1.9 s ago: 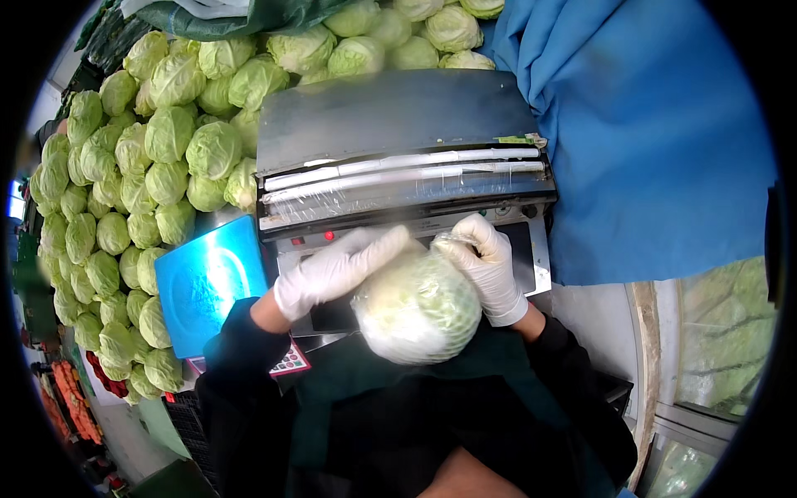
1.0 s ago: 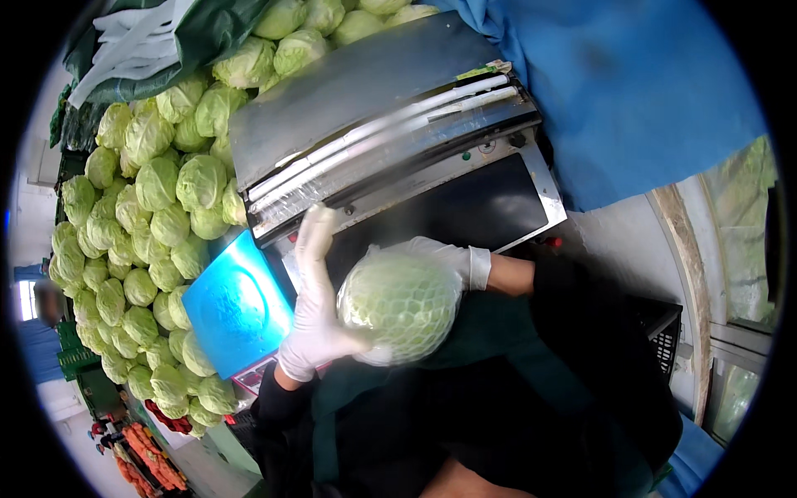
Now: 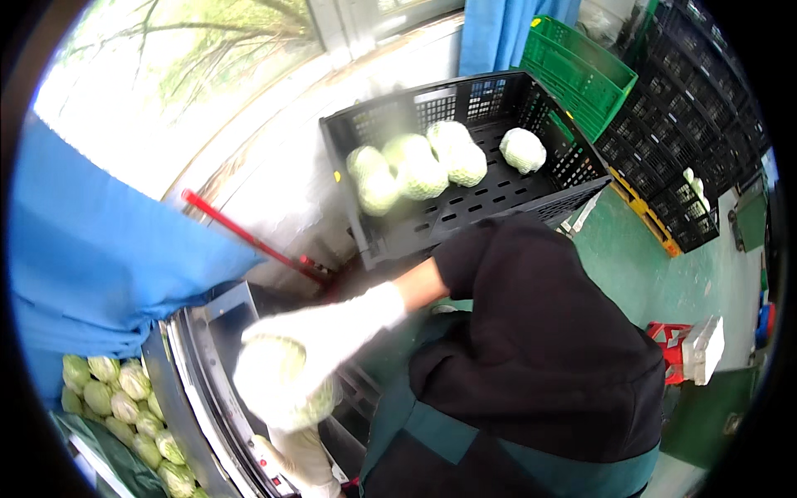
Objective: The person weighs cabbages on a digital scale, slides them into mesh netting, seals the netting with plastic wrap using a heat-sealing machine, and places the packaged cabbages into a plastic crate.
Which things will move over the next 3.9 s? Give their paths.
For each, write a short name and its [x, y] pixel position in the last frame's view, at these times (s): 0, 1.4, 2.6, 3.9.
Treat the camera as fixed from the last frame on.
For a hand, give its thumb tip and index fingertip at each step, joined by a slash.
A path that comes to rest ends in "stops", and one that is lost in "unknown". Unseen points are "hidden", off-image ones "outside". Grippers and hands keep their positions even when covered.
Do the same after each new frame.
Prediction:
netted, film-wrapped cabbage: [286, 377] [489, 146] [488, 180] hidden
netted, film-wrapped cabbage: [523, 149] [513, 103] [518, 158] hidden
left hand: [250, 436]/[266, 390] [487, 164]/[480, 139] [470, 183]/[444, 170] outside
right hand: [311, 399]/[250, 340] [509, 117]/[527, 96] [434, 109]/[422, 104] [324, 450]/[317, 451]

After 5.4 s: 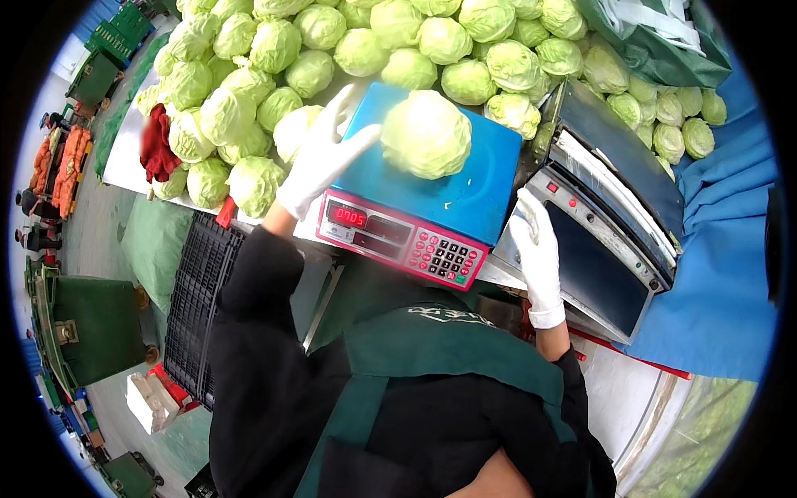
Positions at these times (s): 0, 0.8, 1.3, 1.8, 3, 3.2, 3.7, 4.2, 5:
blue and pink digital scale: [421, 187] [420, 182] [418, 181] [409, 183] [408, 172] stops
white foam mesh sleeve: hidden hidden hidden hidden hidden hidden outside [567, 10] [493, 251]
left hand: [375, 134]/[351, 92] [328, 189]/[326, 182] [319, 192]/[325, 188] [308, 202]/[315, 199] [304, 155]/[303, 143] [327, 148]/[334, 140] [360, 174]/[356, 158] [482, 212]/[453, 161] [449, 207]/[439, 206]
right hand: [510, 222]/[520, 194] [489, 179]/[517, 162] [495, 173]/[512, 168] [477, 179]/[502, 161] [631, 138]/[621, 128] [648, 102]/[643, 92] outside unknown

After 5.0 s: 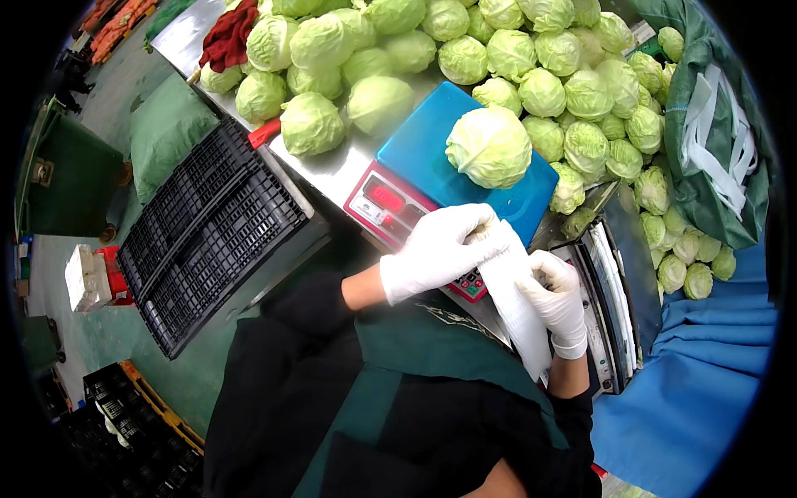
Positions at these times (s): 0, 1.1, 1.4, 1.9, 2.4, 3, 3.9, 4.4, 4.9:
large green cabbage: [488, 147] [488, 147] [488, 147] [488, 147] [488, 147] [471, 176] [498, 210] [511, 231] [584, 262]
white foam mesh sleeve: [516, 296] [493, 324] [520, 301] [527, 262] [483, 206] [476, 172] [500, 218] [509, 236] [571, 247]
left hand: [500, 241]/[490, 235] [468, 192]/[475, 211] [494, 270]/[497, 259] [472, 266]/[469, 257] [417, 178]/[399, 175] [453, 122]/[466, 126] [428, 166]/[470, 181] [480, 177]/[501, 187] [534, 205]/[540, 202]
right hand: [517, 276]/[520, 272] [511, 270]/[503, 259] [594, 244]/[580, 240] [575, 225]/[570, 214] [532, 224]/[541, 227] [513, 176]/[502, 170] [565, 258]/[546, 234] [512, 260]/[512, 230] [605, 295]/[583, 251]

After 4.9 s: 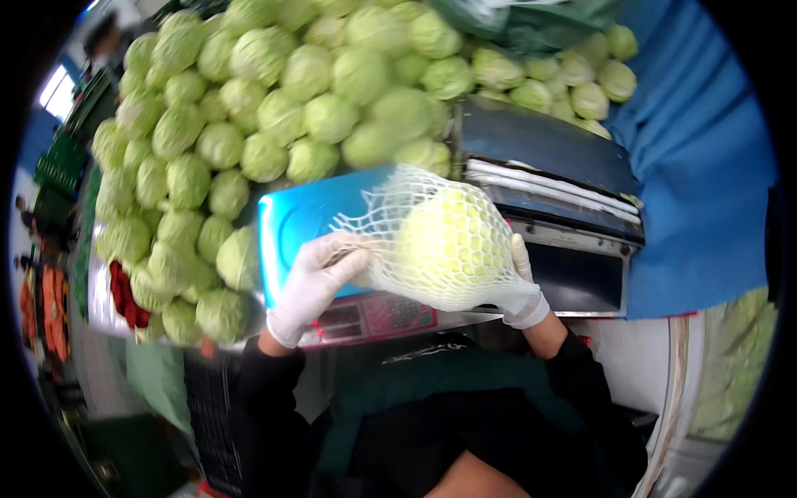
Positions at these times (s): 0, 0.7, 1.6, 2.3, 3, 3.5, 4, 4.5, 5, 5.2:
large green cabbage: [451, 245] [573, 146] [582, 150] [585, 150] [585, 150] [581, 154] [580, 206] [564, 266] [555, 271] [561, 259]
white foam mesh sleeve: [433, 240] [573, 149] [583, 153] [586, 153] [586, 153] [582, 156] [583, 205] [555, 272] [554, 272] [558, 261]
sheet of clear plastic wrap: hidden hidden [560, 207] [558, 212] [629, 196] [568, 169] [574, 213] [559, 266] [547, 276] [560, 263]
left hand: [364, 254]/[374, 238] [561, 128]/[548, 122] [564, 137]/[546, 125] [472, 193]/[450, 190] [540, 133]/[534, 162] [556, 133]/[550, 128] [555, 168]/[554, 198] [501, 258]/[502, 243] [493, 297]/[501, 289] [505, 276]/[501, 283]
right hand: [513, 233]/[461, 216] [587, 148]/[588, 129] [605, 160]/[599, 145] [614, 224]/[623, 231] [699, 261]/[693, 274] [607, 190]/[593, 148] [619, 200]/[585, 212] [610, 268]/[602, 253] [593, 285]/[593, 283] [617, 270]/[615, 277]

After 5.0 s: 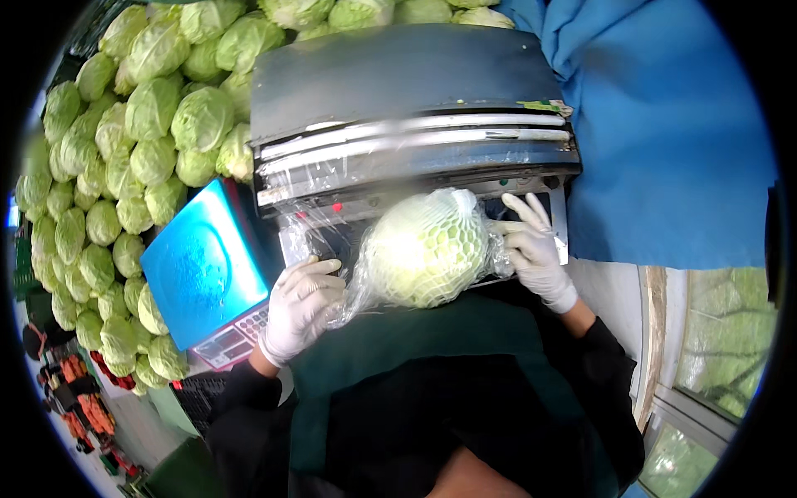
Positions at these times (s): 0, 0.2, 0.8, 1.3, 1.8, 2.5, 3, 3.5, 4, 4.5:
large green cabbage: [426, 249] [408, 250] [405, 249] [433, 291] [406, 324] [410, 332] [376, 362] [316, 356] [526, 447] [531, 389]
white foam mesh sleeve: [430, 247] [411, 249] [409, 247] [434, 286] [408, 320] [412, 329] [378, 359] [314, 352] [524, 439] [530, 387]
sheet of clear plastic wrap: [417, 255] [411, 253] [401, 251] [434, 290] [410, 318] [410, 330] [376, 359] [315, 355] [525, 443] [530, 387]
left hand: [340, 305]/[343, 297] [319, 299]/[324, 303] [305, 237]/[308, 246] [382, 219]/[386, 206] [404, 343]/[417, 255] [395, 331]/[381, 260] [343, 412]/[354, 289] [279, 310]/[323, 301] [481, 416]/[499, 384] [489, 411]/[501, 397]
right hand: [502, 247]/[501, 244] [528, 235]/[525, 244] [486, 196]/[501, 207] [450, 203]/[457, 216] [421, 256]/[446, 251] [376, 243]/[361, 256] [351, 295]/[339, 304] [318, 410]/[338, 331] [540, 468]/[561, 427] [541, 402]/[547, 385]

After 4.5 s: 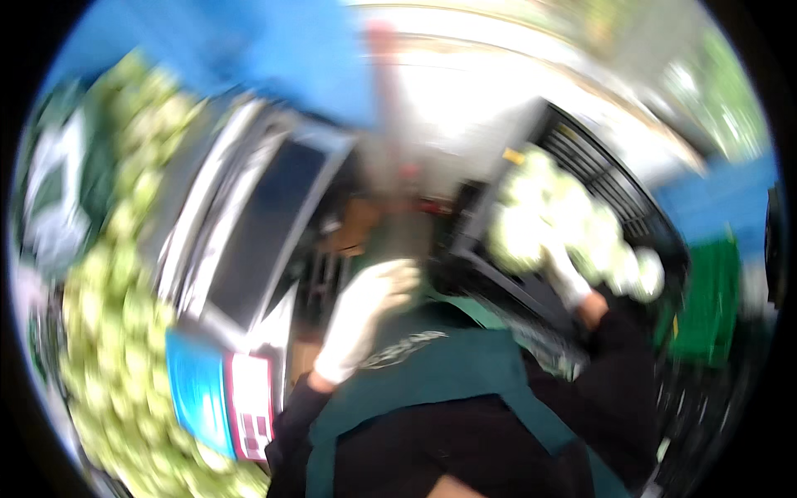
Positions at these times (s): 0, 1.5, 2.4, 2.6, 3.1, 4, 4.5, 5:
green cabbage: hidden [116, 315] [183, 395] [181, 399] stops
white foam mesh sleeve: hidden hidden hidden hidden hidden [195, 344] [209, 333] [203, 375]
left hand: [388, 284]/[405, 264] [127, 312]/[102, 309] [198, 392]/[168, 409] [195, 399]/[171, 415] [194, 395]/[177, 415] [181, 373]/[186, 366] [192, 378]/[193, 367] [213, 403]/[208, 401]
right hand: [540, 233]/[532, 218] [354, 204]/[347, 187] [220, 243]/[210, 241] [158, 248]/[150, 247] [80, 153]/[61, 163] [188, 335]/[187, 336] [185, 344]/[186, 339] [145, 334]/[154, 338]

